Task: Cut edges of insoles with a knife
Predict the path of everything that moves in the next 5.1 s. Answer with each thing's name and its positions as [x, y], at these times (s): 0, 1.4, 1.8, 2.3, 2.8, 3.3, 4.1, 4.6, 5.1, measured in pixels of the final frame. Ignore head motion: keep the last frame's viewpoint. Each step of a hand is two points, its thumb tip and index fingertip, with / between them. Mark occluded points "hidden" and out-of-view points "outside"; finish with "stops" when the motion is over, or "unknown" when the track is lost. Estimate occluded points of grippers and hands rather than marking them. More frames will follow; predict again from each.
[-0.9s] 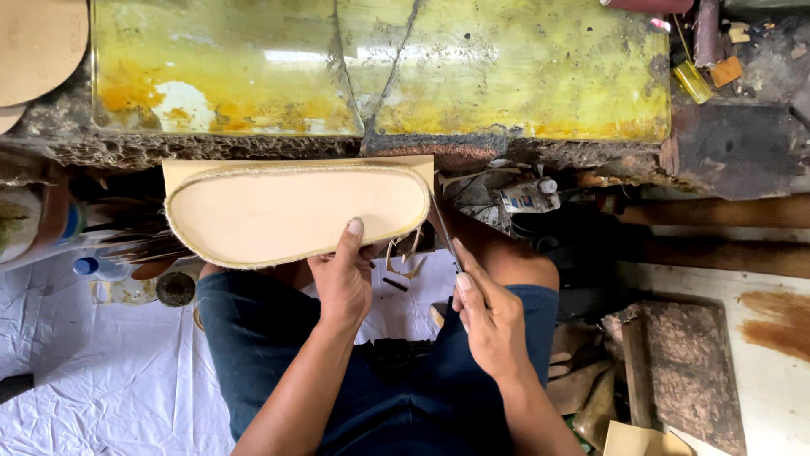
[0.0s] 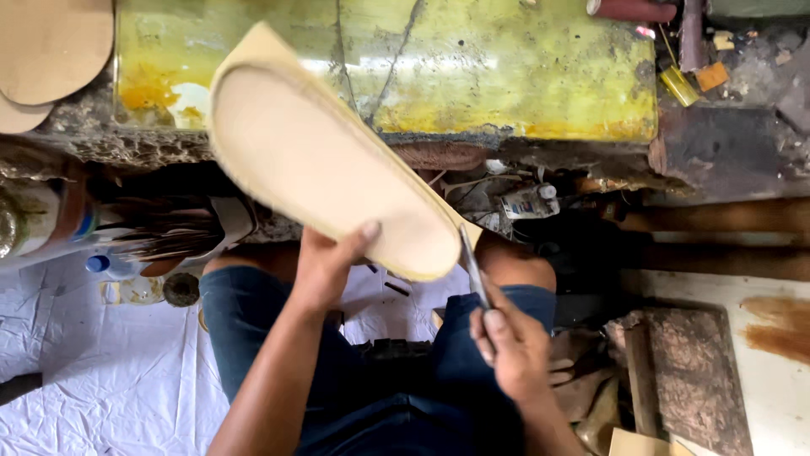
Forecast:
beige insole: [327, 171] [341, 148] [391, 192] [394, 197] [392, 196] [406, 263] [387, 260] [374, 257] [356, 245]
slim metal knife: [476, 275] [420, 209] [454, 257] [445, 240] [448, 188] [453, 262] [458, 230] [456, 215] [451, 192]
left hand: [374, 228]/[363, 202] [357, 176]/[329, 176] [370, 202]/[364, 208] [379, 199]/[354, 187] [380, 200]/[355, 187] [391, 258]/[374, 244] [374, 253]/[360, 236] [358, 246]/[349, 227] [341, 238]/[341, 212]
right hand: [491, 314]/[483, 275] [437, 243]/[422, 215] [468, 297]/[456, 268] [458, 280]/[451, 250] [459, 232]/[453, 199] [462, 302]/[460, 270] [470, 259]/[460, 233] [474, 247]/[463, 222] [485, 210]/[462, 190]

